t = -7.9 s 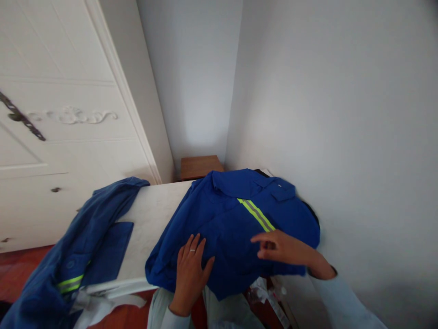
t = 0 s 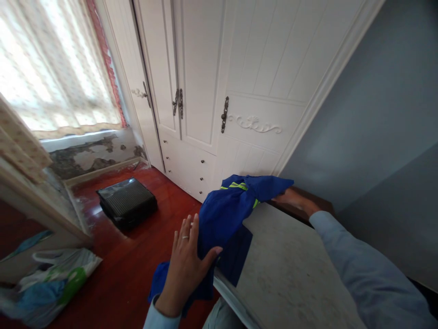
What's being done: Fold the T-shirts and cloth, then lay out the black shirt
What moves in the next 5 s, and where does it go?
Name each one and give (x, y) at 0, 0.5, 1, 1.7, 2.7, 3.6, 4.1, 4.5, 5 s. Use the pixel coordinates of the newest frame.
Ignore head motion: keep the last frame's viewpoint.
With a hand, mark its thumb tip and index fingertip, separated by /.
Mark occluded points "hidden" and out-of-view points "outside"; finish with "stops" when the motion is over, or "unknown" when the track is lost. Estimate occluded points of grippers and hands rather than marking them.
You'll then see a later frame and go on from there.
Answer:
blue work shirt with reflective stripes: (220, 215) (218, 217) (216, 221) (215, 228) (203, 227) stops
black shirt: (426, 291) (426, 291) (426, 291) (426, 291) (426, 291) outside hidden hidden hidden
left hand: (213, 249)/(197, 218) (208, 254)/(211, 232) (210, 251)/(210, 237) (209, 268)/(193, 237) outside outside outside outside outside
right hand: (270, 198)/(270, 187) (245, 173)/(252, 160) (223, 191)/(226, 188) (239, 195)/(236, 193) outside outside unknown

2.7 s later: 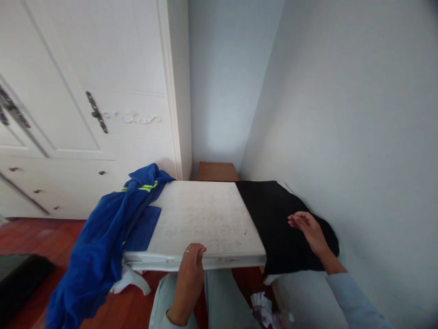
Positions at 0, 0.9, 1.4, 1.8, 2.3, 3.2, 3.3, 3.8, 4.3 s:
black shirt: (281, 224) (281, 219) (303, 208) (313, 188) (294, 225) (194, 183) (194, 195) (190, 222) (183, 222)
left hand: (200, 249)/(204, 252) (221, 246)/(223, 245) (221, 251)/(223, 248) (232, 253)/(229, 239) (235, 233)/(229, 227) (109, 192)/(111, 202) (131, 197)/(129, 195) (204, 258)/(210, 244) (189, 237)/(192, 241)
right hand: (294, 215)/(293, 215) (286, 234)/(282, 236) (321, 183)/(319, 182) (335, 138)/(332, 139) outside/(412, 38) (273, 86)/(276, 81) (260, 114)/(261, 111) (235, 169)/(234, 169) (222, 241)/(205, 226)

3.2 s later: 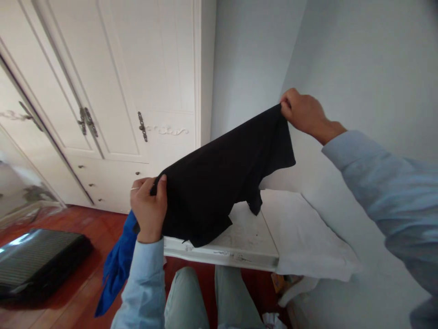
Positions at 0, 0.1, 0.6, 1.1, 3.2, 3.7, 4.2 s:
black shirt: (216, 178) (214, 189) (208, 215) (204, 210) hidden (113, 239) (109, 224)
left hand: (164, 177)/(163, 185) (171, 185)/(169, 185) (218, 247)/(224, 237) (209, 222)/(211, 226) unknown
right hand: (281, 107)/(283, 103) (271, 128)/(272, 125) (249, 173)/(248, 174) (235, 229)/(221, 216) unknown

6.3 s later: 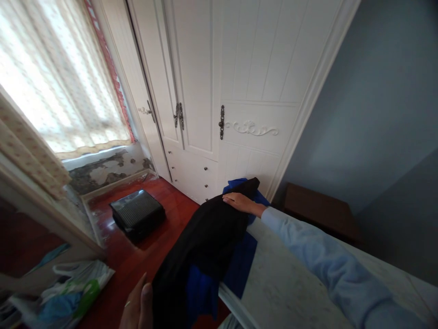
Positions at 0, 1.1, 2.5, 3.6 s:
black shirt: (202, 238) (211, 227) stops
left hand: (145, 286)/(144, 276) (178, 301)/(166, 275) outside outside
right hand: (223, 199)/(220, 202) outside outside unknown

